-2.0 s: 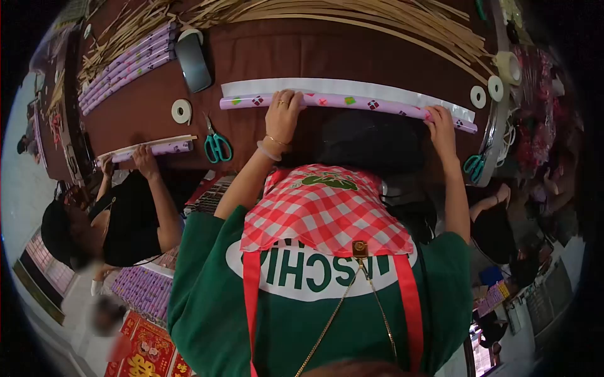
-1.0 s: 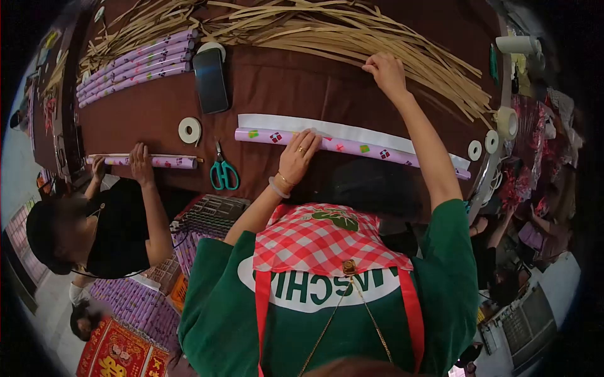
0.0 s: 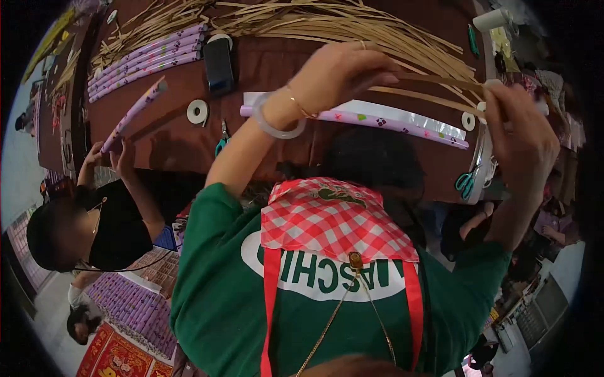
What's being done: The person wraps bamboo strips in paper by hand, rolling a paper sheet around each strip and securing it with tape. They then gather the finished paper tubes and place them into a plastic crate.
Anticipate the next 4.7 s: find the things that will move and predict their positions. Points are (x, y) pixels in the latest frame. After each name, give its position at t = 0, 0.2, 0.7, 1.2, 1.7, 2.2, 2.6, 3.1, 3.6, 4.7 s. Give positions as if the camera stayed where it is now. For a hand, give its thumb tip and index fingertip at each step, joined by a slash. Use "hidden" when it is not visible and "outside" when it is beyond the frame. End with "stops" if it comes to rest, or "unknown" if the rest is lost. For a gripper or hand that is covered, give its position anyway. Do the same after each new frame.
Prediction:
bamboo strip: (444, 82) (432, 147) (344, 136) (333, 109) (326, 104) (328, 106) (329, 107) (329, 106) (339, 105) (381, 117)
left hand: (387, 83)/(391, 73) (297, 108)/(297, 104) (256, 121)/(257, 122) (251, 99)/(244, 96) (248, 96)/(237, 95) (249, 96)/(241, 98) (248, 98)/(240, 98) (250, 97)/(240, 99) (251, 99)/(241, 98) (242, 100)/(234, 100)
right hand: (490, 98)/(491, 91) (501, 191)/(500, 188) (394, 152)/(393, 164) (371, 120)/(372, 128) (359, 111)/(361, 119) (359, 112)/(360, 120) (356, 112)/(359, 120) (357, 109)/(359, 117) (390, 111)/(392, 118) (466, 135)/(467, 137)

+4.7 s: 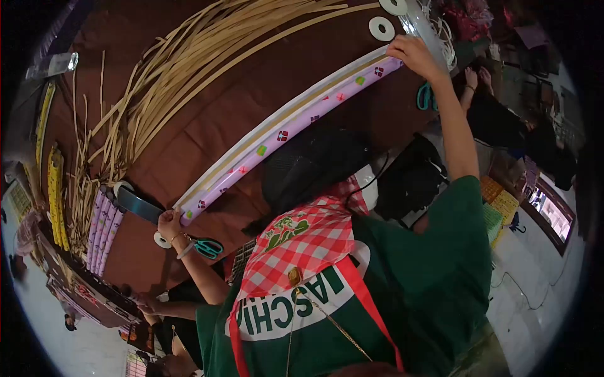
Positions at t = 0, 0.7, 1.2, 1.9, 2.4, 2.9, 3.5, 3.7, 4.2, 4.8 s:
right hand: (389, 51)/(392, 51) (387, 49)/(395, 48) (385, 50)/(393, 49) (390, 46)/(401, 45) (368, 64)/(367, 61) (359, 65)/(358, 64) (364, 60)/(371, 55) (375, 54)/(381, 51) (357, 66)/(364, 62) (365, 60)/(373, 57)

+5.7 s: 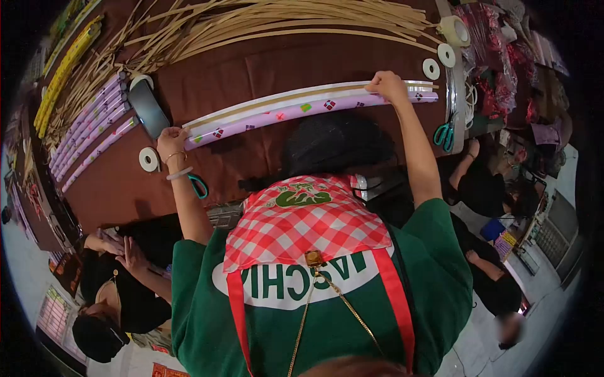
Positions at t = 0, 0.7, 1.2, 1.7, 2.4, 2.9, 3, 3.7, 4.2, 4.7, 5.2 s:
left hand: (185, 129)/(178, 131) (186, 129)/(179, 130) (186, 129)/(179, 131) (187, 129)/(179, 131) (188, 130)/(174, 131) (193, 121)/(188, 120) (217, 110)/(212, 109) (230, 114)/(214, 107) (223, 113)/(215, 107) (295, 111)/(297, 103) (306, 112)/(312, 99)
right hand: (367, 89)/(375, 88) (364, 89)/(372, 86) (330, 92)/(338, 89) (316, 92)/(323, 89) (277, 99)/(284, 96) (311, 91)/(315, 90) (309, 91)/(314, 89) (323, 89)/(326, 88) (428, 101)/(434, 102) (446, 133)/(451, 137) (437, 144)/(448, 139)

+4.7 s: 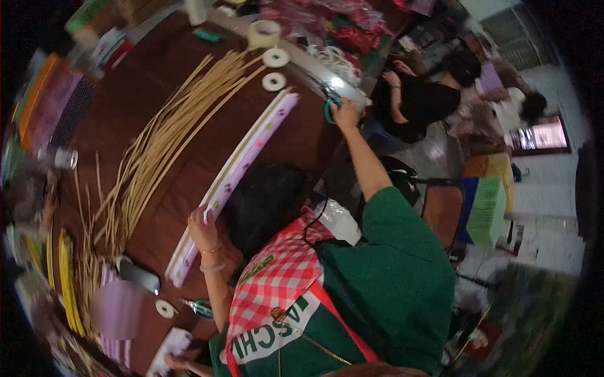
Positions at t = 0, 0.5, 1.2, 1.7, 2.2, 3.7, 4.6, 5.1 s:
teal-handled scissors: (331, 106) (332, 115) (338, 119) (264, 153) (261, 152) (271, 140) stops
left hand: (207, 213)/(204, 207) (221, 205)/(217, 193) (224, 204)/(221, 198) stops
right hand: (333, 106)/(341, 103) (337, 121)/(341, 108) (336, 118)/(339, 114) (271, 161)/(261, 141) (266, 159)/(259, 144) (277, 142)/(269, 132) stops

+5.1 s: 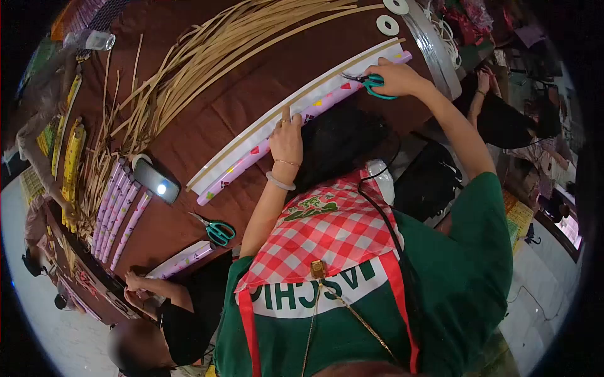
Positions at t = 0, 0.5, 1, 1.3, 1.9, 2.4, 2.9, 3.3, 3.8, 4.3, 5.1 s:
teal-handled scissors: (370, 82) (371, 82) (371, 82) (370, 81) (364, 94) (333, 102) (333, 101) (331, 101) (331, 101) (331, 99) (424, 73)
right hand: (376, 89)/(370, 75) (374, 90)/(368, 76) (375, 92)/(366, 78) (374, 91)/(368, 80) (370, 103)/(362, 88) (342, 108)/(333, 94) (343, 107)/(334, 92) (340, 108)/(330, 93) (339, 106)/(329, 94) (338, 108)/(331, 94) (419, 72)/(428, 60)

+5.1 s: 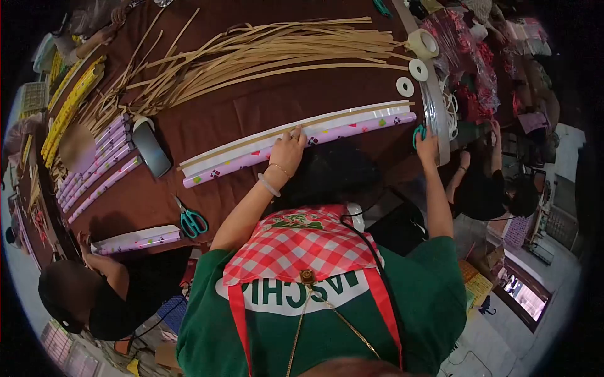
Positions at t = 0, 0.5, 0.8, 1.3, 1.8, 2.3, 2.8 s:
purple patterned paper roll: (304, 137) (302, 138) (291, 142) (284, 144) stops
left hand: (296, 146)/(299, 134) (297, 147)/(299, 134) (300, 147)/(300, 133) (186, 133)/(166, 133) (157, 140)/(141, 144) (157, 140)/(143, 143) (159, 142)/(137, 152)
right hand: (417, 132)/(428, 125) (331, 128)/(327, 120) (322, 137)/(320, 127) (319, 145)/(314, 133) stops

